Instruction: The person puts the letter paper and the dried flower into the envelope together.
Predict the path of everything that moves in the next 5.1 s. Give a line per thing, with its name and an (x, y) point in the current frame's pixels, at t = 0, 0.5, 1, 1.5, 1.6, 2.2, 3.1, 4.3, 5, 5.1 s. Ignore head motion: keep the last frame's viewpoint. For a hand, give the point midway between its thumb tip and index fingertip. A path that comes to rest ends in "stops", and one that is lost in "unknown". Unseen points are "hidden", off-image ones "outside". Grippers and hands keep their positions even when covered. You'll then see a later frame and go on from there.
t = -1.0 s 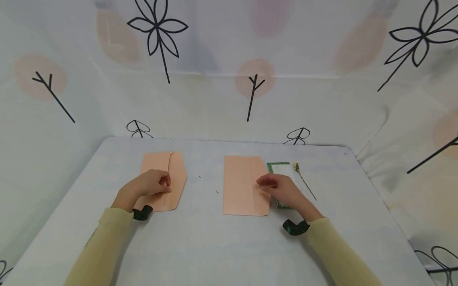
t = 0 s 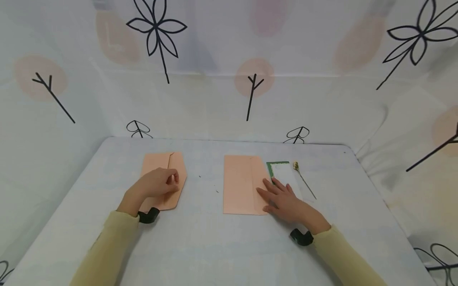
left hand: (183, 186) (226, 189) (247, 190) (260, 191) stops
right hand: (268, 200) (268, 200) (268, 200) (268, 200) (268, 200) (266, 200) (268, 202) (297, 181) (292, 184) (293, 184)

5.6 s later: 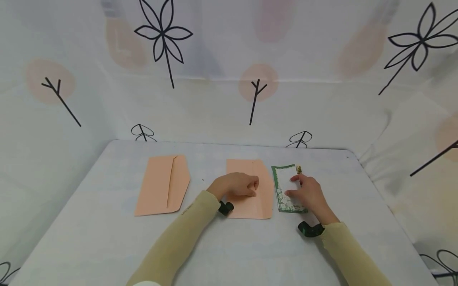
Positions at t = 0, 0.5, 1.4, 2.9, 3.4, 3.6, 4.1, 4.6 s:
white letter paper with green border: (288, 188) (289, 189) (289, 188) (271, 186) stops
right hand: (297, 188) (301, 186) (307, 185) (289, 182) (286, 184) stops

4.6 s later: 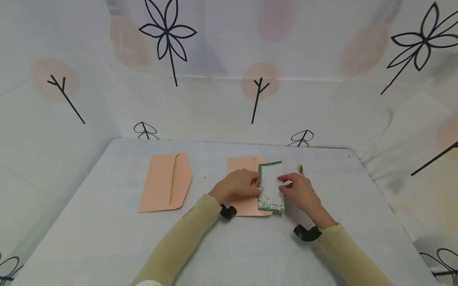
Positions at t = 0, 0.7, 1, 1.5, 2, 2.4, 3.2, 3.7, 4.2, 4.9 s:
white letter paper with green border: (270, 187) (264, 186) (262, 186) (261, 187) (262, 187) (260, 187) hidden hidden hidden hidden
right hand: (287, 184) (278, 183) (274, 184) (272, 183) (272, 183) (270, 183) (272, 185) (279, 183) (308, 178) (312, 180)

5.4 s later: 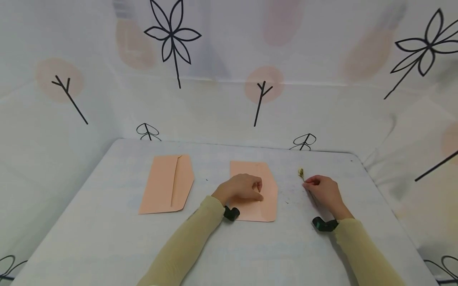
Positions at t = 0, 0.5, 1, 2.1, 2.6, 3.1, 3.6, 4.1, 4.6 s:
dried yellow flower: (308, 187) (306, 185) (308, 182) (311, 181) (306, 181) (292, 183) (280, 186) (273, 183) (266, 188)
right hand: (314, 185) (313, 186) (316, 184) (317, 181) (313, 177) (298, 181) (284, 187) (278, 182) (272, 185)

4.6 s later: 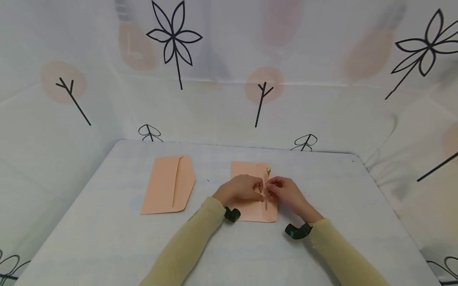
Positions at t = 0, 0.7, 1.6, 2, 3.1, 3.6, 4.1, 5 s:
right hand: (274, 186) (272, 187) (271, 187) (270, 187) (267, 191) (266, 192) (267, 193) (274, 193)

